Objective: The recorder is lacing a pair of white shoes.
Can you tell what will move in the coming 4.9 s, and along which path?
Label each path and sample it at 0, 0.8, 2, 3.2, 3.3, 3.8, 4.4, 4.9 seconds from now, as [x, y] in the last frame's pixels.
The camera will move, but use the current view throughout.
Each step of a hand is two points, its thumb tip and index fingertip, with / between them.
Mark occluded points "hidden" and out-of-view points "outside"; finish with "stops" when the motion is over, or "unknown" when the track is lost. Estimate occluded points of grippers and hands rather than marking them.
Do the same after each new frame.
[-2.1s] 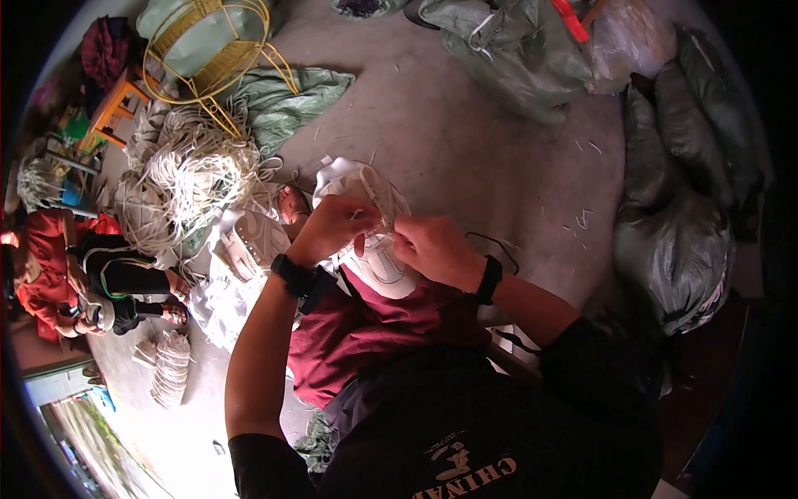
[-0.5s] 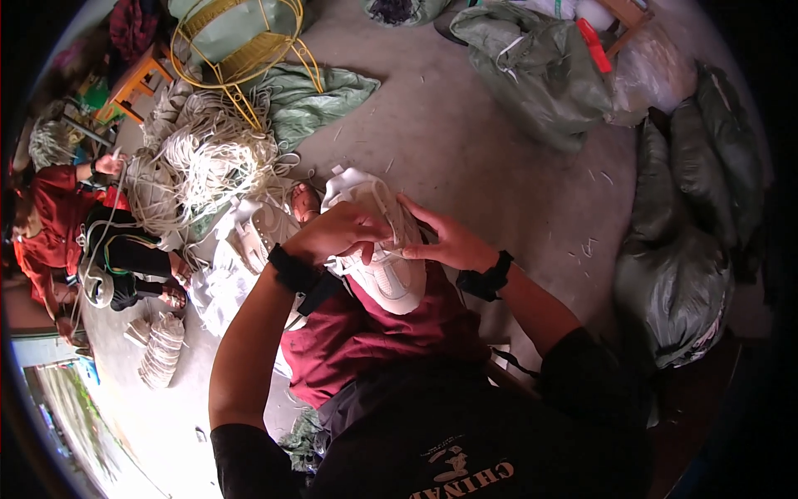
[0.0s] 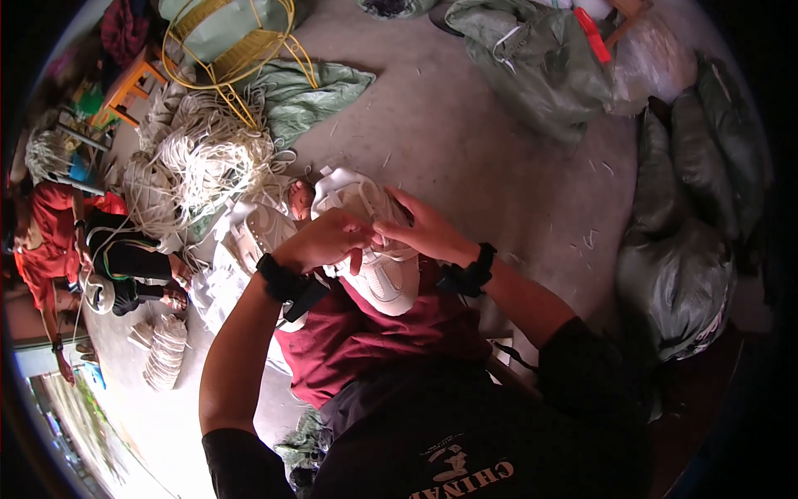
white sneaker: [370, 240] [358, 246] [348, 259] [328, 268] [323, 271] [335, 261] [346, 255] [348, 253]
flat white shoelace: [379, 246] [365, 258] [355, 270] [353, 275] [343, 277] [357, 275] stops
left hand: [377, 237]/[383, 242] [365, 244]/[371, 253] [358, 263]/[358, 270] [355, 259]/[359, 263] [341, 254]/[343, 252] [345, 265]/[340, 255] [350, 260]/[349, 258] [352, 259]/[350, 257]
right hand: [379, 233]/[387, 182] [371, 232]/[357, 173] [366, 261]/[364, 192] [360, 266]/[328, 208] [357, 266]/[326, 206] [378, 261]/[379, 247] [381, 264]/[403, 267] [381, 269]/[397, 267]

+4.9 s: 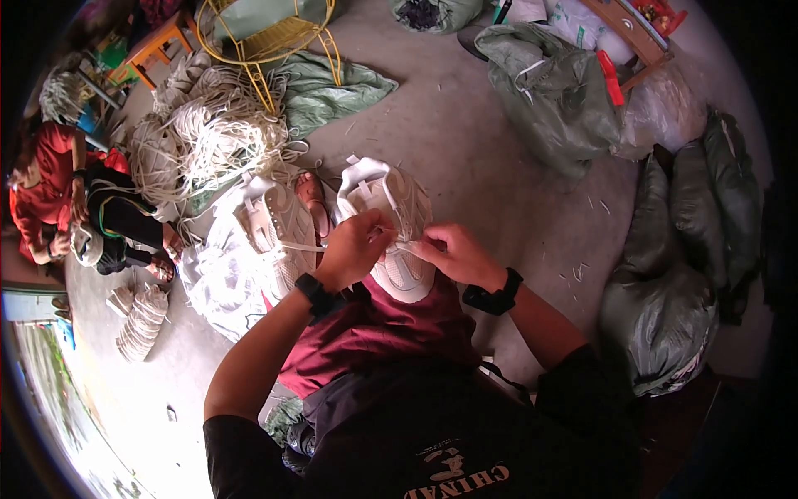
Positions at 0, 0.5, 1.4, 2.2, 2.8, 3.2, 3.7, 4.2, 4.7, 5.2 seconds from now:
white sneaker: [390, 228] [399, 224] [395, 227] [398, 223] [405, 219] [396, 222] [388, 222] [386, 224] stops
flat white shoelace: [400, 246] [376, 228] [405, 245] [408, 239] [395, 229] [408, 236] [397, 235] [395, 237] stops
left hand: [394, 234]/[391, 233] [321, 211]/[320, 210] [397, 244]/[384, 239] [402, 237]/[396, 223] [360, 212]/[351, 208] [402, 234]/[388, 220] [397, 236]/[379, 227] [395, 238]/[377, 229] [390, 240]/[372, 232] [388, 240]/[371, 233]
right hand: [421, 247]/[432, 249] [430, 240]/[440, 242] [427, 245]/[434, 243] [432, 237]/[438, 239] [439, 227]/[442, 237] [430, 236]/[436, 243] [423, 233]/[420, 237] [419, 235]/[414, 241] [416, 240]/[417, 223] [422, 242]/[422, 215]

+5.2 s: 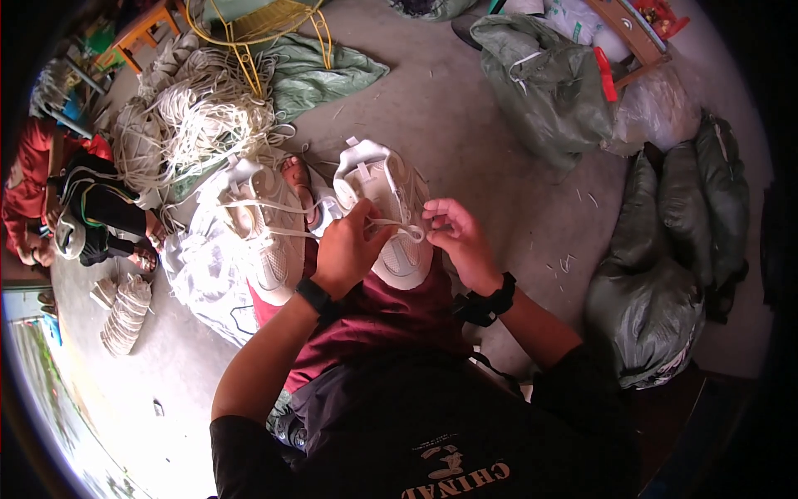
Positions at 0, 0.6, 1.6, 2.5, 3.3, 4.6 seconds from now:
white sneaker: [388, 212] [384, 209] [403, 194] [432, 184] [403, 195] [416, 198]
flat white shoelace: [399, 226] [401, 221] [414, 208] [425, 199] [435, 226] [455, 238]
left hand: [395, 227]/[377, 219] [386, 215]/[380, 214] [411, 204]/[411, 197] [418, 186]/[410, 187] [392, 224]/[381, 213] [395, 236]/[385, 233]
right hand: [432, 230]/[432, 201] [398, 222]/[416, 169] [414, 213]/[432, 158] [440, 206]/[457, 153] [470, 254]/[454, 238] [492, 267]/[491, 248]

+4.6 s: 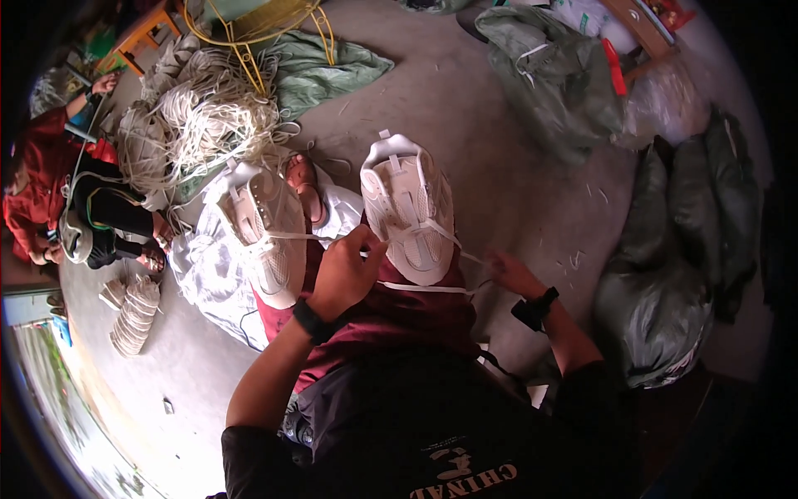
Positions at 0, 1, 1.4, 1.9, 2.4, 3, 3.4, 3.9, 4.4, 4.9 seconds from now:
white sneaker: [409, 208] [410, 213] [381, 245] [366, 270] [356, 235] [389, 222] [382, 211] [386, 206] stops
flat white shoelace: [454, 245] [265, 267] [209, 311] [195, 333] [216, 297] [398, 346] [374, 348] [393, 333] [391, 335] [379, 334]
left hand: [388, 249]/[378, 246] [109, 315]/[110, 317] [78, 372]/[82, 380] [78, 394]/[82, 396] [52, 384]/[47, 377] [355, 254]/[358, 248] [366, 228]/[361, 239] [373, 224]/[367, 236] [365, 235]/[364, 229] [379, 225]/[377, 232]
right hand: [495, 271]/[494, 251] [415, 199]/[441, 143] [388, 223]/[405, 166] [373, 247]/[387, 184] [378, 250]/[372, 242] outside/[403, 492] [405, 454]/[395, 441] [443, 441]/[430, 424] [450, 428]/[441, 412] [427, 425]/[410, 412]

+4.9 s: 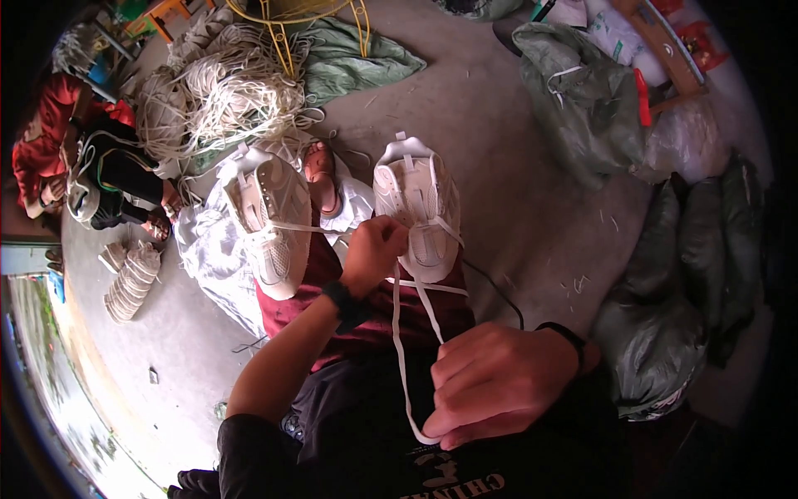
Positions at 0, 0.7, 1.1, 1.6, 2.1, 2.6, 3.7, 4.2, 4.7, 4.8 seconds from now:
white sneaker: [418, 208] [416, 210] [420, 207] [430, 211] [428, 212] [426, 218] [418, 226] [414, 228] [409, 224] [408, 224]
flat white shoelace: [399, 343] [389, 321] [398, 318] [407, 322] [408, 325] [406, 323] [396, 316] [392, 316] stops
left hand: [407, 228]/[402, 235] [407, 233]/[400, 229] [407, 228]/[418, 195] [415, 234]/[427, 213] [415, 229]/[423, 214] [420, 220]/[410, 218] [414, 198]/[402, 193] [398, 240]/[389, 249] [401, 253]/[389, 247] [397, 252]/[388, 248]
right hand: [449, 445]/[435, 432] [420, 189]/[452, 149] [420, 194]/[452, 148] [429, 196]/[461, 151] [426, 194]/[459, 150] [423, 201]/[460, 154] [421, 207]/[457, 157] [428, 223]/[411, 210] [410, 222]/[421, 219] [410, 222]/[420, 218]

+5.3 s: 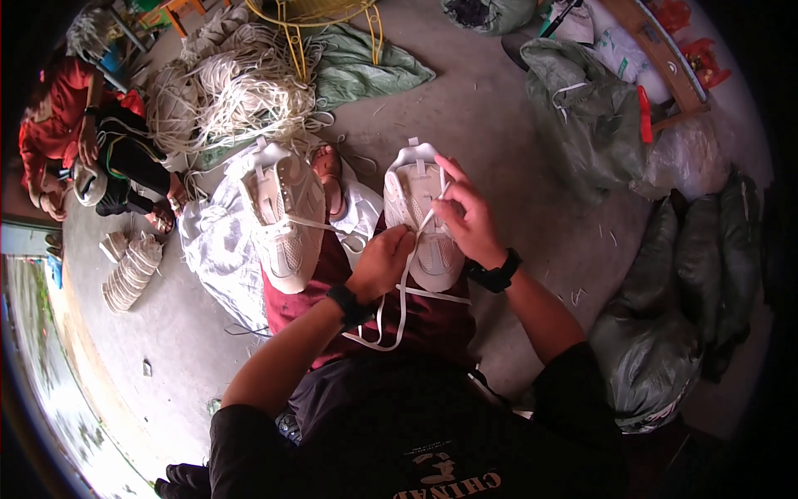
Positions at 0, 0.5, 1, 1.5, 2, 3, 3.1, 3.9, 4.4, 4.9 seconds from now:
flat white shoelace: [404, 281] [454, 206] [464, 214] [425, 236] [474, 179] [469, 172] [469, 172] [473, 183] [486, 270] [481, 267]
left hand: [416, 234]/[410, 241] [404, 236]/[399, 247] [411, 239]/[411, 251] [410, 237]/[409, 248] [402, 233]/[404, 248] [426, 240]/[403, 246] [426, 240]/[402, 245] [417, 226]/[398, 231] [447, 229]/[453, 220] [462, 263]/[455, 249]
right hand: [439, 203]/[448, 201] [592, 139]/[583, 136] [542, 173]/[540, 174] [447, 230]/[454, 226] [540, 123]/[538, 132] [520, 109]/[519, 117] [521, 106]/[520, 114] [549, 125]/[540, 139] [545, 271]/[543, 284] [515, 274]/[514, 285]

